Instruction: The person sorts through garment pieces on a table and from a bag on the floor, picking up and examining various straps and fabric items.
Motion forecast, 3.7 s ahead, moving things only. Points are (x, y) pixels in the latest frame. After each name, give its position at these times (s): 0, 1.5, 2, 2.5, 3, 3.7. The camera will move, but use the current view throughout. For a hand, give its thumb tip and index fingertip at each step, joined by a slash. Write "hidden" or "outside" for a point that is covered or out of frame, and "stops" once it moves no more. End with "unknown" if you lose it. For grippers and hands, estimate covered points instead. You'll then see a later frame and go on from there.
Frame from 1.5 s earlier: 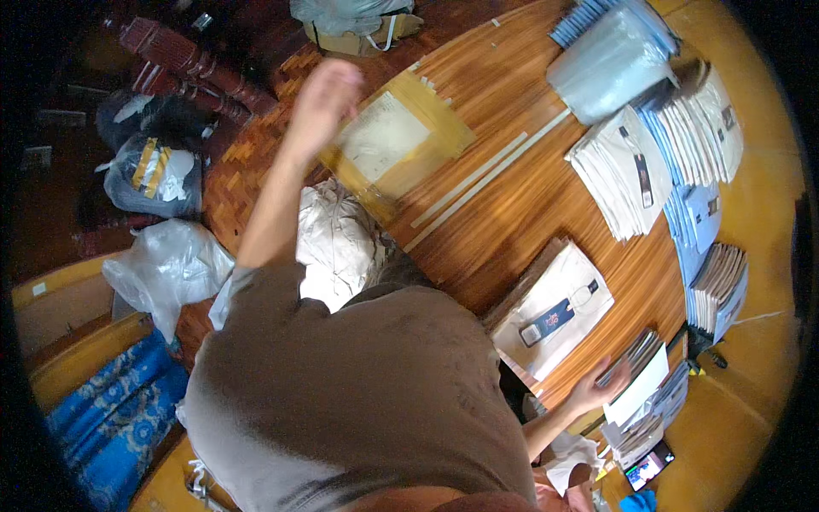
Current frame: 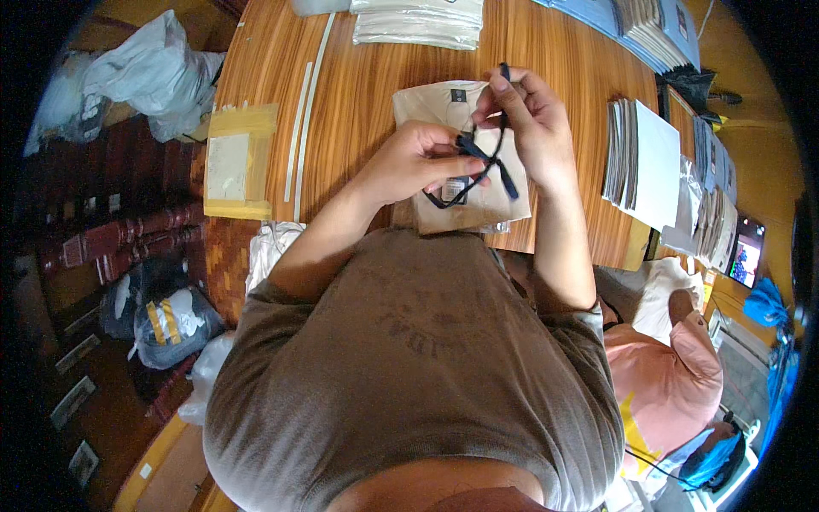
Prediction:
short dark fabric strap: (476, 156) (185, 260) (215, 242) (209, 231) hidden hidden
left hand: (475, 169)/(480, 165) (182, 256)/(186, 262) (218, 236)/(223, 237) (213, 238)/(219, 243) (238, 176)/(238, 167) (235, 177)/(238, 173)
right hand: (497, 80)/(485, 81) (421, 152)/(424, 133) (424, 140)/(433, 120) (440, 144)/(450, 130) (423, 142)/(439, 123) (443, 147)/(450, 135)

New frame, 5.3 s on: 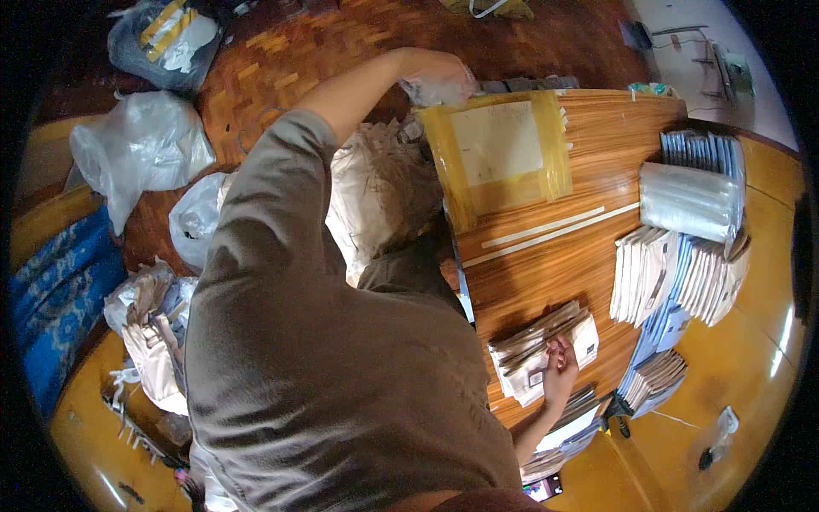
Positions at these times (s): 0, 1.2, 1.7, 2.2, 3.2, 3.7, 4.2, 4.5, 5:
short dark fabric strap: hidden hidden hidden (423, 81) (431, 79) (487, 90) (428, 80) (356, 212) (303, 338)
left hand: (457, 100)/(455, 106) (446, 120)/(443, 109) (445, 122)/(444, 108) (442, 119)/(441, 106) (460, 80)/(434, 79) (493, 75)/(508, 71) (426, 91)/(426, 83) (418, 256)/(417, 250) (315, 349)/(306, 343)
right hand: (554, 345)/(557, 337) (547, 346)/(549, 340) (544, 351)/(548, 344) (542, 347)/(546, 339) (543, 347)/(545, 339) (552, 307)/(563, 298) (529, 307)/(536, 298) (512, 303)/(531, 275) (483, 289)/(500, 248)

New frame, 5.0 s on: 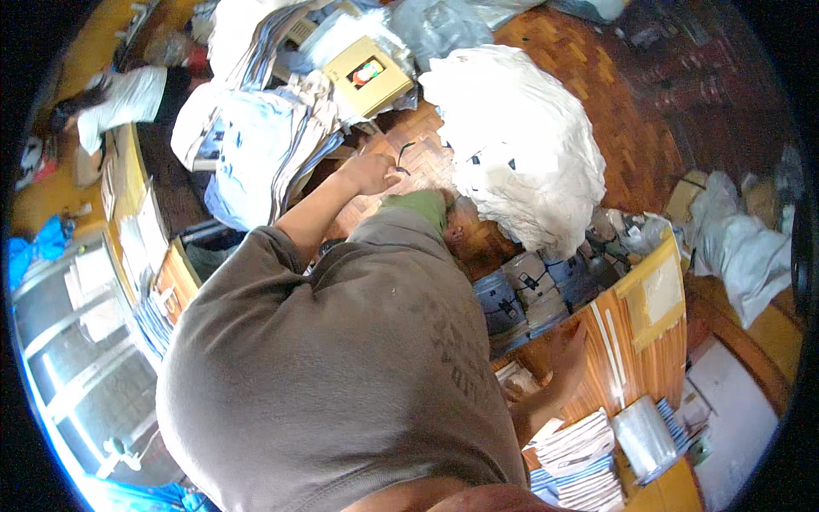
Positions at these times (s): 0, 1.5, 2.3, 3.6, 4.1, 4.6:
short dark fabric strap: (401, 166) hidden hidden hidden hidden (425, 43)
stack of beige garments with tags: (518, 143) (519, 136) (506, 136) (526, 176) (537, 196) (480, 85)
left hand: (398, 184)/(389, 171) (481, 92)/(472, 63) (485, 92)/(497, 68) (532, 119)/(512, 119) (562, 166)/(551, 149) (424, 45)/(419, 40)
right hand: (556, 327)/(587, 322) (556, 178)/(576, 197) (571, 154)/(569, 171) (542, 254)/(531, 265) (529, 290)/(515, 293) (529, 179)/(544, 176)

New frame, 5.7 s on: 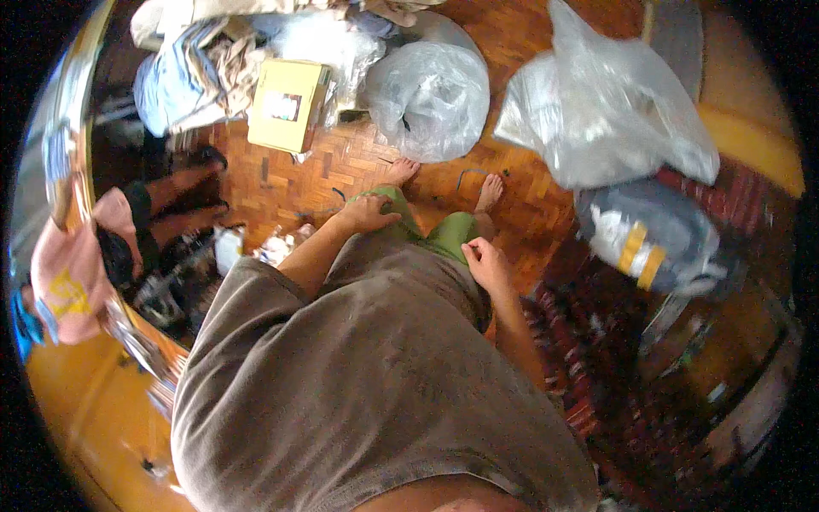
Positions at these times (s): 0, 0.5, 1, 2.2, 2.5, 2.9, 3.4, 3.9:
round translucent plastic bag: (429, 100) (432, 100) (426, 95) (424, 120) (424, 120) (424, 120) (424, 120) (439, 92)
tangle of black, white and teal straps: hidden hidden (409, 102) (409, 102) (409, 102) (411, 73) (421, 92) (404, 61)
bunch of black straps: hidden hidden hidden (425, 105) (372, 123) (376, 111) (415, 104) (391, 122)
left hand: (398, 215)/(391, 201) (428, 120)/(422, 102) (380, 101)/(372, 75) (438, 115)/(435, 124) (368, 90)/(371, 97) (372, 109)/(370, 114) (424, 115)/(420, 106) (391, 126)/(384, 125)
right hand: (466, 246)/(472, 250) (432, 92)/(435, 83) (432, 56)/(432, 44) (443, 151)/(435, 141) (438, 104)/(435, 99) (413, 68)/(409, 61) (419, 109)/(423, 107) (427, 46)/(426, 41)

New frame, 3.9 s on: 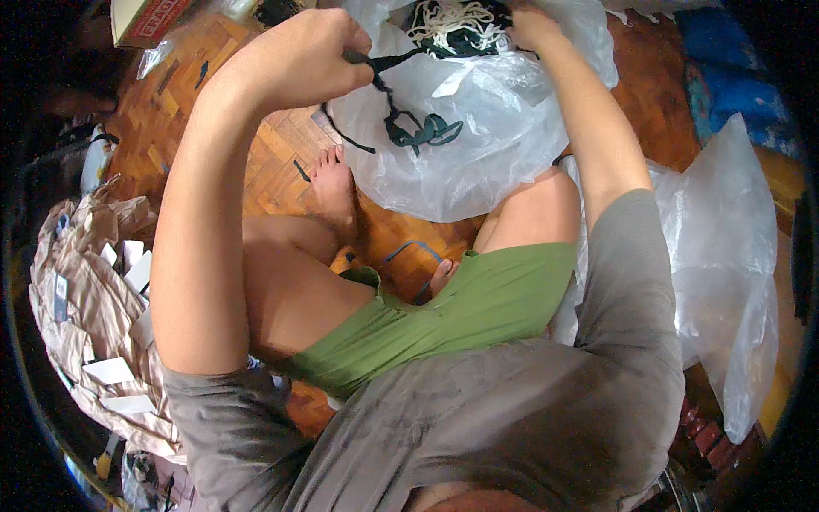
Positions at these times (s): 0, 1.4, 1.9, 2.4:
round translucent plastic bag: (473, 102) (492, 120) stops
tangle of black, white and teal straps: (461, 28) (482, 118) (465, 113) (465, 113)
bunch of black straps: (371, 67) (423, 91) (353, 85) (362, 104)
left hand: (366, 74)/(350, 65) (410, 95)/(424, 73) (363, 53)/(354, 42) (430, 57)/(413, 9)
right hand: (512, 32)/(513, 27) (493, 206)/(477, 178) (481, 184)/(481, 167) (429, 202)/(439, 199)

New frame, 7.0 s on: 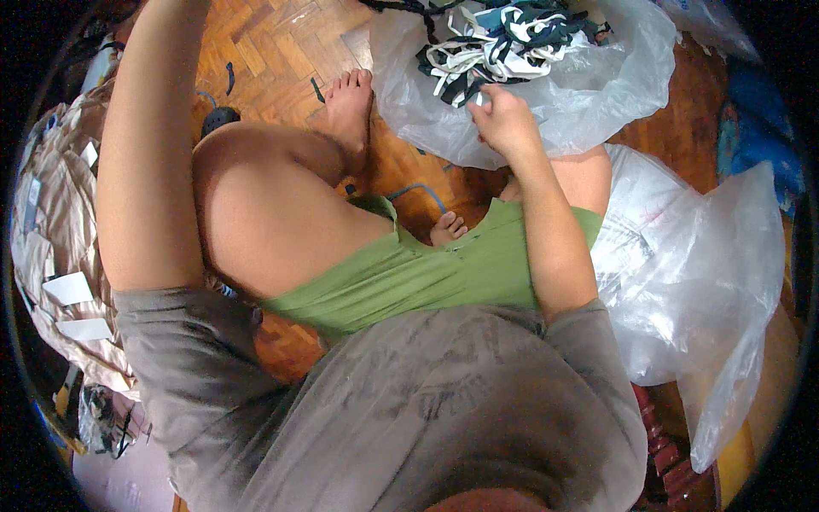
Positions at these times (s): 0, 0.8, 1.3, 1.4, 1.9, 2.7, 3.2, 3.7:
tangle of black, white and teal straps: (505, 45) (505, 33) (505, 33) (503, 25) (516, 24) (586, 46) (498, 34) (486, 37)
bunch of black straps: hidden (452, 10) outside outside outside outside hidden (42, 222)

